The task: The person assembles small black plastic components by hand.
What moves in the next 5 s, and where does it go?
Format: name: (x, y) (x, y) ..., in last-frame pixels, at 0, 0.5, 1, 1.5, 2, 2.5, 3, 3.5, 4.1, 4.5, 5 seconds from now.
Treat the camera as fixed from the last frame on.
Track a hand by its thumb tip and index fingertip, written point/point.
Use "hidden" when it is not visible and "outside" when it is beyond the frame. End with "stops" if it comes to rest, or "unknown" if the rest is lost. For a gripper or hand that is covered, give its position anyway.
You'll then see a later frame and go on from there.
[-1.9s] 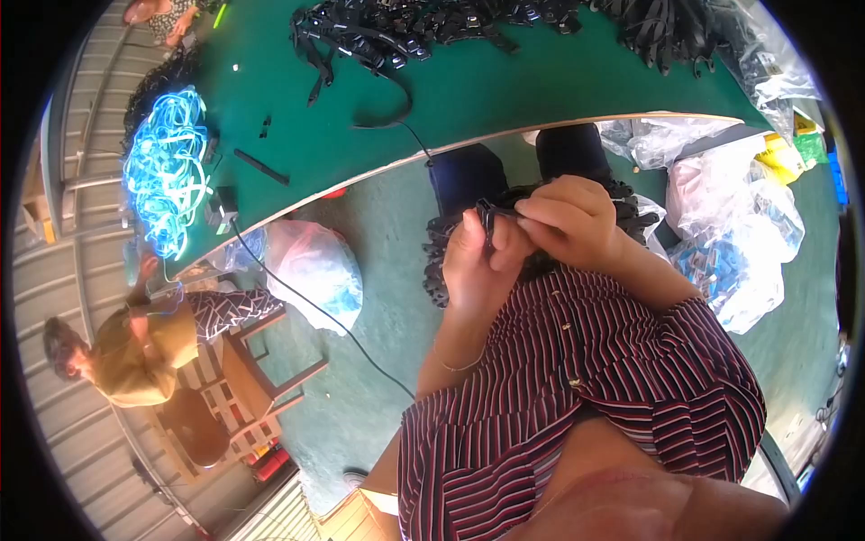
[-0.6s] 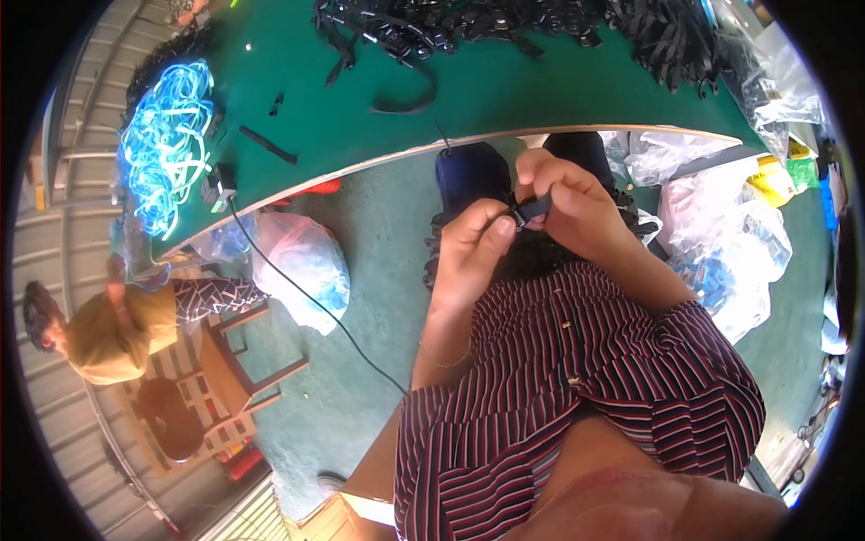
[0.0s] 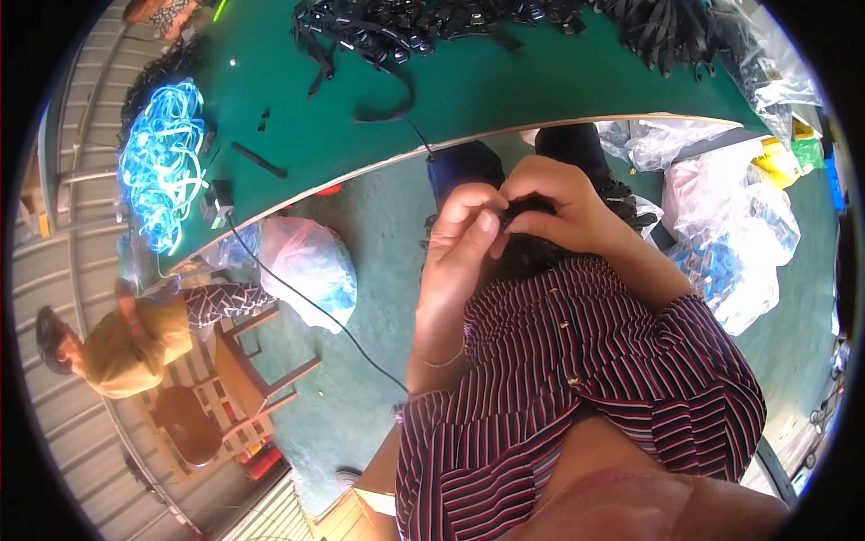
black strap with buckle: (514, 212) (504, 219) (502, 227) (516, 210) (537, 237) (502, 229) (533, 212) hidden hidden hidden hidden
black strap with cord loop: (403, 107) (403, 107) (403, 107) (403, 107) (403, 107) (403, 107) (403, 107) (403, 107) (354, 87) (380, 99) (523, 130)
left hand: (486, 212)/(499, 201) (490, 223)/(487, 226) (484, 231)/(484, 230) (505, 224)/(508, 215) (537, 244)/(533, 237) (468, 218)/(505, 231) (467, 261)/(473, 236) (422, 167)/(413, 158) (347, 74)/(351, 76) (357, 83)/(375, 80) (510, 88)/(525, 81)
right hand: (515, 224)/(506, 200) (508, 228)/(497, 208) (505, 240)/(494, 212) (535, 200)/(536, 189) (540, 224)/(556, 245) (516, 220)/(517, 215) (594, 195)/(588, 173) (588, 220)/(581, 202) (670, 63)/(680, 51) (686, 36)/(697, 26) (647, 47)/(646, 36)

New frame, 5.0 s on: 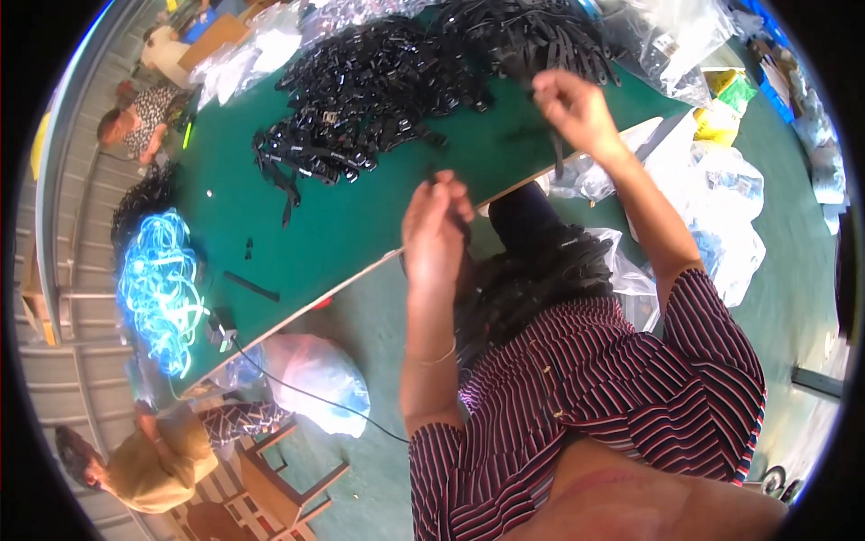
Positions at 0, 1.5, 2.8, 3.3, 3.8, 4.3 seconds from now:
black strap with cord loop: (457, 219) (522, 205) (487, 238) (487, 262) (481, 271) (485, 276)
black plastic buckle: hidden (452, 182) (454, 272) (473, 272) (465, 289) (469, 297)
left hand: (436, 187)/(447, 175) (435, 173)/(451, 163) (428, 273)/(454, 265) (463, 265)/(464, 267) (456, 286)/(458, 278) (451, 298)/(459, 304)
right hand: (540, 97)/(537, 86) (509, 216)/(496, 223) (485, 259)/(471, 261) (478, 266)/(478, 252) (479, 289)/(478, 274) (483, 301)/(473, 279)

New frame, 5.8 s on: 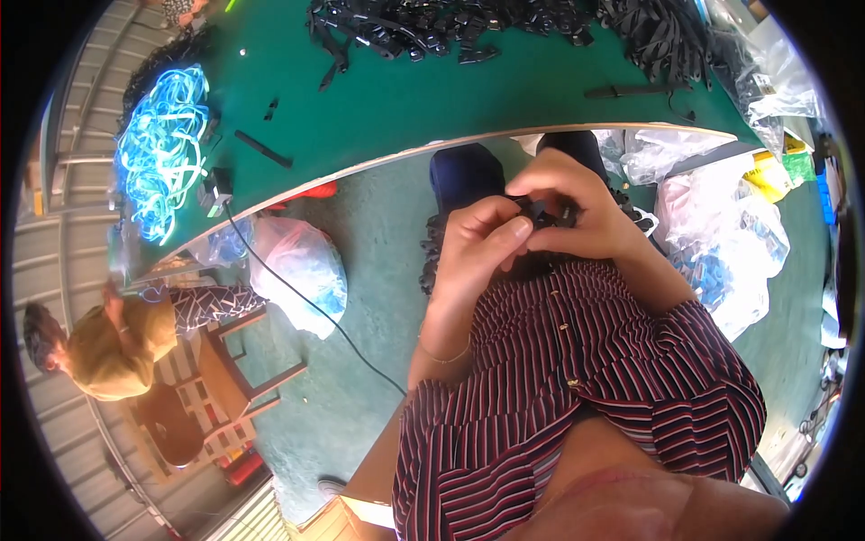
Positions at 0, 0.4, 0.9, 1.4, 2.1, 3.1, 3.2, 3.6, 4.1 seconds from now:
black strap with cord loop: (547, 216) (556, 201) (545, 196) (526, 198) (529, 198) (519, 202) (529, 213) (521, 207) (533, 212)
black plastic buckle: (523, 210) (527, 210) (493, 193) (491, 200) (512, 196) (499, 210) (508, 211) (505, 211) (516, 220)
left hand: (519, 219)/(528, 229) (512, 208)/(523, 214) (455, 187)/(479, 177) (514, 204)/(498, 194) (486, 191)/(511, 218) (502, 203)/(501, 206) (502, 210)/(502, 210) (498, 206)/(506, 196) (497, 214)/(507, 219)
right hand: (529, 227)/(530, 217) (535, 223)/(534, 196) (526, 210)/(525, 183) (519, 200)/(512, 181) (533, 194)/(525, 198) (530, 201)/(531, 201) (545, 206)/(542, 213) (535, 197)/(528, 198) (530, 224)/(528, 207)

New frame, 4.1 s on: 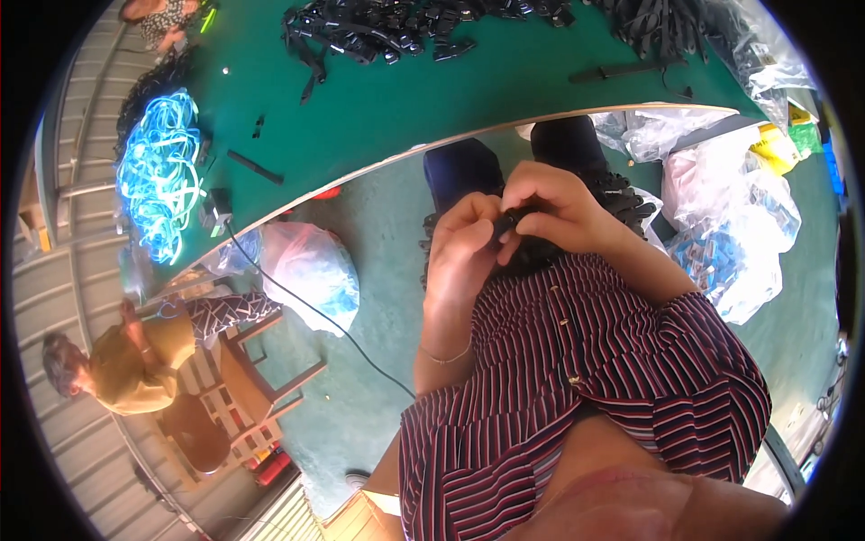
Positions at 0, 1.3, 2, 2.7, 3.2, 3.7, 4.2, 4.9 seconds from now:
black strap with cord loop: (520, 214) (522, 256) (543, 204) (567, 197) hidden hidden hidden hidden
black strap with cord loop: (616, 70) (616, 70) (616, 70) (616, 70) (616, 70) (616, 70) (583, 73) (548, 15)
left hand: (482, 220)/(494, 223) (518, 265)/(510, 259) (506, 208)/(520, 212) (484, 242)/(493, 219) (461, 284)/(460, 263) (355, 96)/(348, 90) (365, 42)/(371, 30) (515, 48)/(508, 42)
right hand: (519, 226)/(515, 209) (531, 251)/(555, 266) (526, 225)/(519, 196) (564, 211)/(560, 186) (618, 107)/(613, 85) (560, 84)/(556, 61) (541, 89)/(531, 75) (532, 21)/(512, 12)

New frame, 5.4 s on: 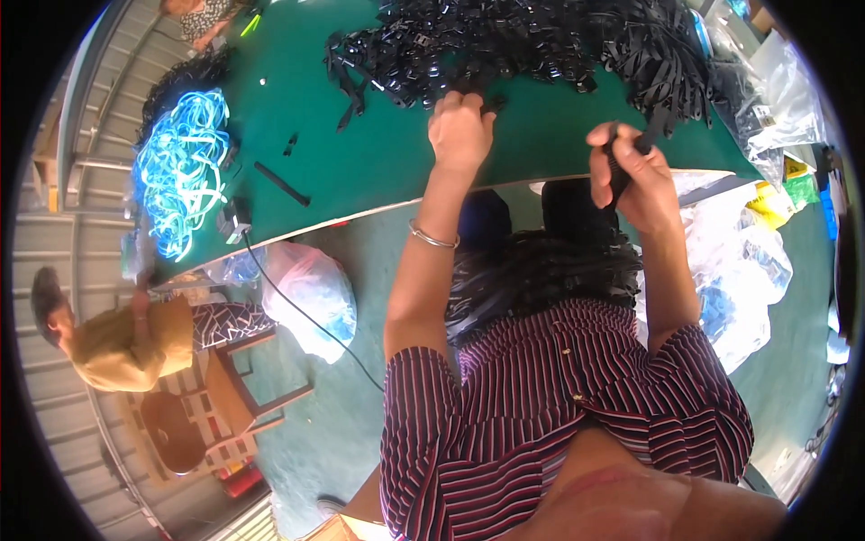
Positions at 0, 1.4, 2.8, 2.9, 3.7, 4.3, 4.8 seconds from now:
black strap with cord loop: (624, 156) (582, 225) (565, 236) (573, 235) (547, 236) (559, 265) (554, 255)
black plastic buckle: (484, 105) (529, 234) (513, 263) (519, 260) (516, 255) (522, 302) (525, 261)
left hand: (487, 116)/(478, 104) (513, 222)/(527, 230) (494, 257)/(504, 264) (505, 255)/(509, 259) (527, 266)/(513, 252) (514, 301)/(512, 301) (521, 259)/(525, 262)
right hand: (629, 137)/(595, 134) (541, 246)/(542, 224) (522, 270)/(521, 251) (525, 271)/(523, 248) (529, 248)/(537, 260) (544, 285)/(554, 298) (532, 271)/(527, 247)

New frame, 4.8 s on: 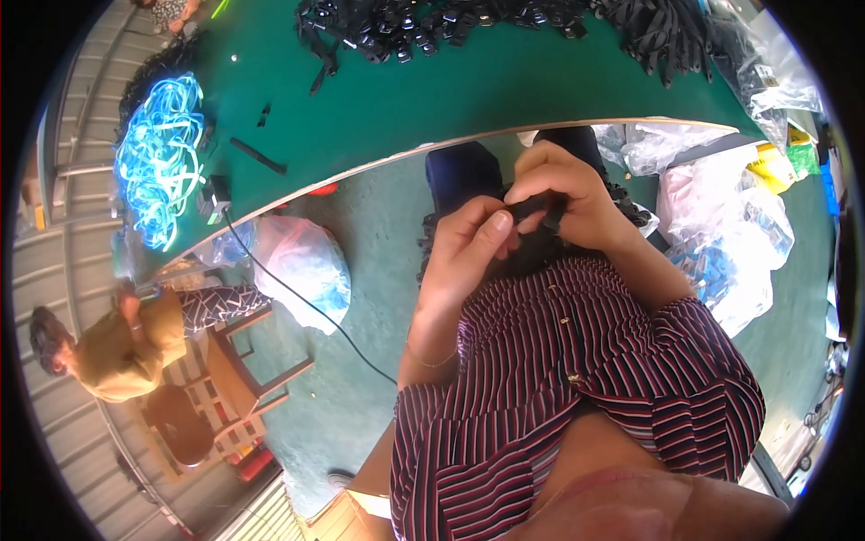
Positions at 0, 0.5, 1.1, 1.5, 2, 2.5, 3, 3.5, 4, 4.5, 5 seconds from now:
black strap with cord loop: (545, 204) (540, 185) (503, 195) (498, 193) (507, 210) (513, 194) (495, 205) (504, 213) (515, 207) (504, 219) (519, 262)
black plastic buckle: (514, 214) (498, 198) (460, 200) (479, 208) (491, 214) (487, 202) (479, 215) (486, 223) (499, 214) (499, 240) (498, 267)
left hand: (510, 212)/(514, 215) (475, 204)/(493, 194) (483, 206)/(475, 199) (463, 213)/(490, 224) (471, 215)/(494, 233) (485, 204)/(489, 204) (472, 218)/(475, 197) (469, 218)/(476, 224) (486, 213)/(486, 217) (492, 220)/(479, 205) (495, 269)/(503, 273)
right hand: (522, 225)/(515, 198) (524, 209)/(519, 181) (503, 195)/(491, 177) (514, 188)/(502, 190) (507, 201)/(508, 211) (515, 199)/(512, 195) (504, 218)/(499, 205) (504, 224)/(493, 208) (515, 220)/(503, 203) (516, 209)/(520, 204) (531, 250)/(554, 264)

